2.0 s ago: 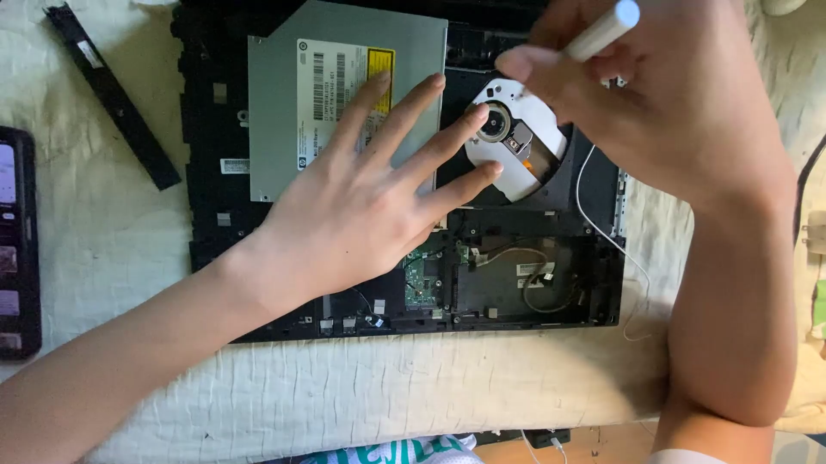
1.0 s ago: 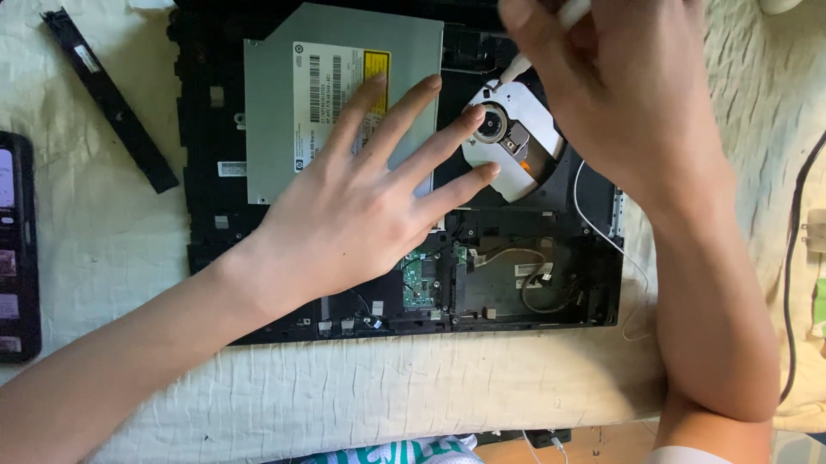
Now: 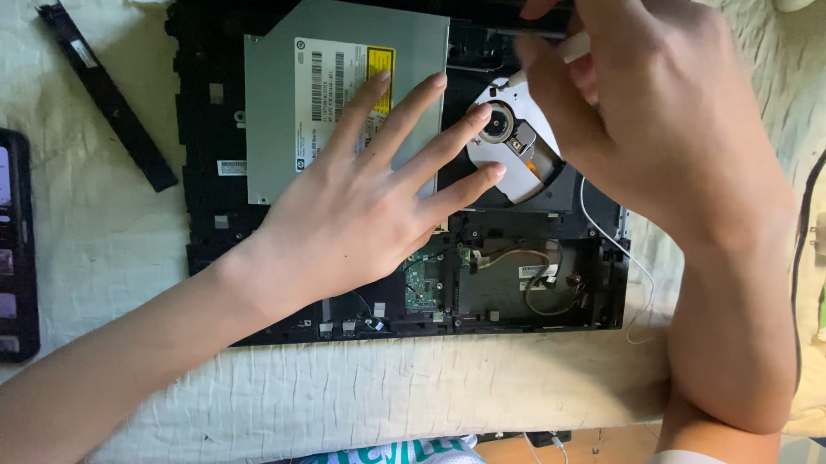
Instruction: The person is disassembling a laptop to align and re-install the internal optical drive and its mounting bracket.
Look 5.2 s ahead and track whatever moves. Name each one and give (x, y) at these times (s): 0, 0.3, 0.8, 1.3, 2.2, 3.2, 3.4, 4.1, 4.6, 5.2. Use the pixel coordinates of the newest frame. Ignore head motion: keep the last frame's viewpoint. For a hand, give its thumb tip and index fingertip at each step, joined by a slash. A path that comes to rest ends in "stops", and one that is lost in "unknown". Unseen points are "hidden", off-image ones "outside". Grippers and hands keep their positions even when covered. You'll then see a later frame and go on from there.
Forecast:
white precision screwdriver: (568, 50) (565, 43) (563, 69) (560, 57) (562, 53) (585, 33) (584, 109) (543, 129) (536, 128) (526, 127)
right hand: (536, 39)/(542, 20) (538, 45)/(546, 24) (523, 35)/(550, 24) (521, 52)/(521, 22) (533, 52)/(538, 38) outside/(609, 46) (522, 85)/(551, 97) (504, 140)/(521, 129) (464, 112)/(555, 123) (506, 128)/(497, 97)

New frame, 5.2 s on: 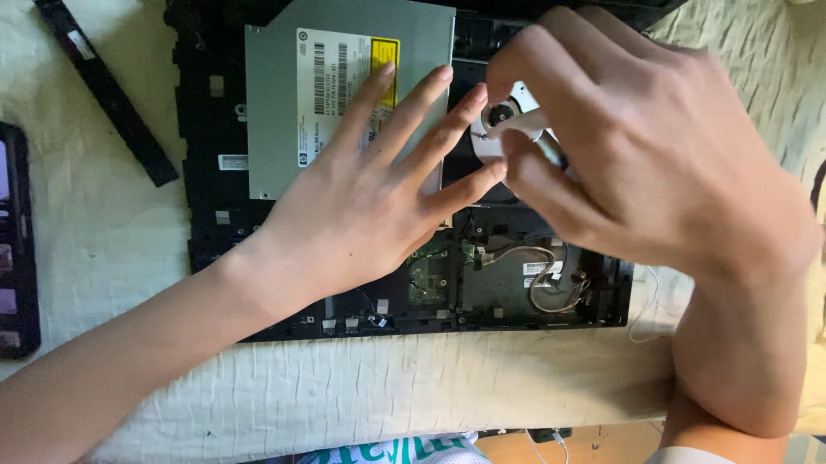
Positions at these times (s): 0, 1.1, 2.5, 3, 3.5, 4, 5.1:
white precision screwdriver: (532, 121) hidden (537, 115) (585, 113) (579, 110) (572, 103) (574, 118)
left hand: (447, 229)/(506, 158) (444, 231)/(510, 155) (440, 227)/(504, 158) (452, 213)/(512, 156) (440, 218)/(510, 157) (450, 214)/(508, 157) (444, 219)/(509, 155)
right hand: (511, 122)/(502, 90) (448, 102)/(473, 50) (492, 96)/(508, 85) (559, 125)/(566, 118) (543, 125)/(566, 128) (559, 113)/(559, 107) (558, 125)/(561, 125)

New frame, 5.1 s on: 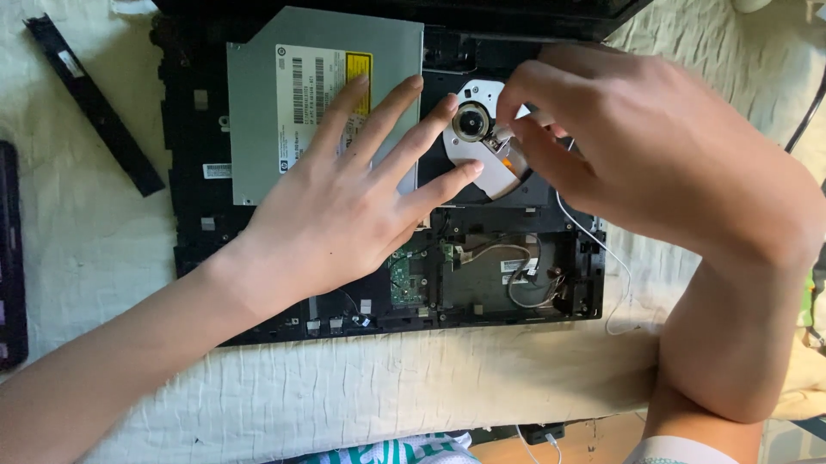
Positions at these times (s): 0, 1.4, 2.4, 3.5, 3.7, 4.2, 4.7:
white precision screwdriver: (534, 121) (534, 124) (529, 114) (513, 129) (532, 116) (518, 121) (514, 118)
right hand: (521, 128)/(524, 128) (517, 133)/(518, 132) (515, 123)/(523, 103) (512, 97)/(554, 124) (522, 127)/(536, 112) (507, 134)/(541, 145) (505, 132)/(504, 113)

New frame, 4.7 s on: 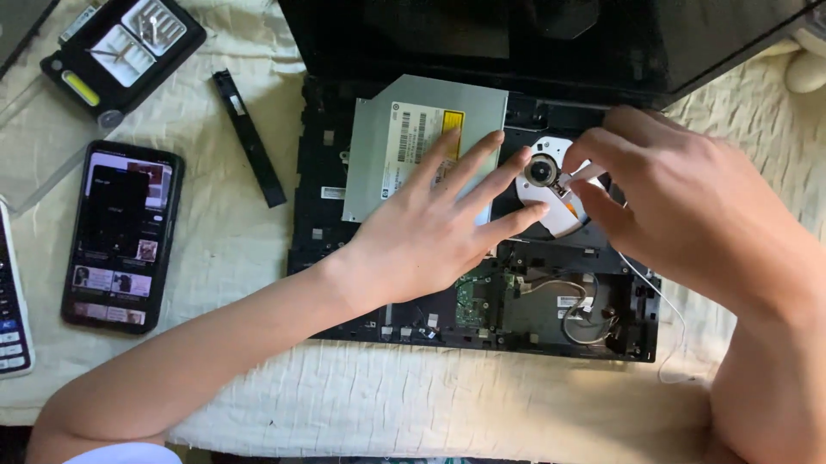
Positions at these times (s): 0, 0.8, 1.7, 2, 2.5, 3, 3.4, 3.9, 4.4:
white precision screwdriver: (590, 171) hidden hidden (627, 158) outside outside outside (780, 126) (665, 109)
silver optical drive with extended tray: (478, 157) (478, 157) (478, 157) (478, 157) (483, 161) (526, 169) (509, 127) (466, 149) (447, 158)
left hand: (493, 247)/(543, 204) (493, 250)/(547, 205) (498, 248)/(543, 212) (499, 247)/(545, 206) (442, 244)/(481, 124) (436, 190)/(543, 171) (446, 143)/(476, 150) (370, 111)/(374, 58) (336, 83)/(381, 73)
right hand: (582, 182)/(581, 167) (567, 175)/(557, 130) (576, 177)/(603, 189) (632, 155)/(612, 147) outside outside/(787, 87) (620, 213)/(627, 135) (695, 141)/(699, 133) (604, 125)/(595, 130)

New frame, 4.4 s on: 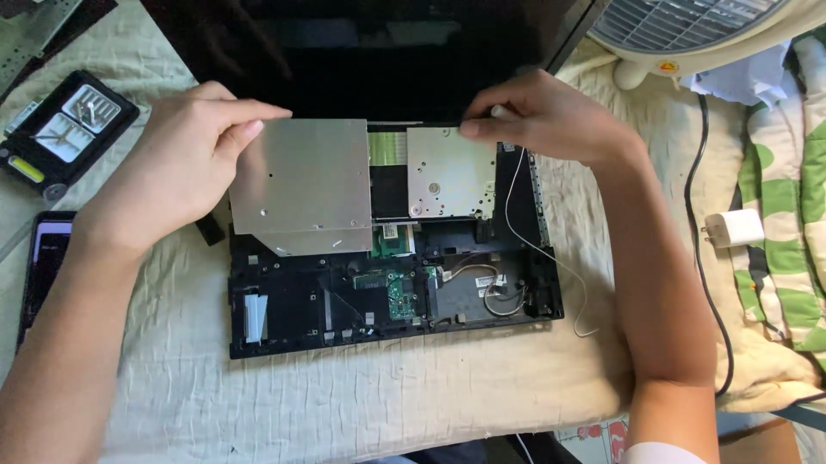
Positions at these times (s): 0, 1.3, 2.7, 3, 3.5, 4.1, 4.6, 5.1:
white precision screwdriver: (503, 112) (431, 138) (420, 155) (426, 153) (417, 162) (413, 164) (420, 160) (424, 165)
left hand: (246, 127)/(285, 117) (392, 244)/(406, 188) (390, 228)/(404, 191) (387, 224)/(405, 188) (387, 220)/(405, 189) (385, 217)/(405, 190) stops
right hand: (463, 130)/(464, 137) (413, 139)/(427, 139) (416, 149)/(407, 139) (417, 154)/(413, 138) (420, 147)/(416, 146) (408, 148)/(413, 136) (407, 161)/(414, 148) (414, 165)/(403, 147)

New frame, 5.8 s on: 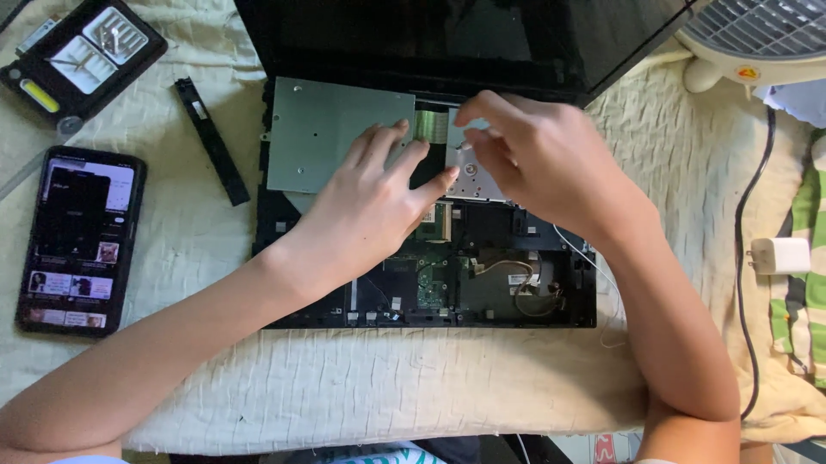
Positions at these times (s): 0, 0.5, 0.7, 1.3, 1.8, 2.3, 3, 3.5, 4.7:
white precision screwdriver: (480, 140) (481, 145) hidden hidden hidden (490, 180) (512, 168) (511, 170) hidden
left hand: (417, 198)/(450, 170) (417, 193)/(449, 172) (419, 196)/(451, 169) (423, 199)/(455, 166) (413, 205)/(440, 180) (412, 191)/(427, 180) (445, 198)/(424, 179) (448, 209)/(429, 182) (443, 205)/(430, 182)
right hand: (474, 137)/(466, 125) (474, 152)/(471, 149) (473, 162)/(467, 161) (461, 173)/(480, 178) (454, 173)/(486, 182) (495, 161)/(475, 126) (507, 141)/(506, 134) (500, 152)/(499, 132) (477, 143)/(471, 124)

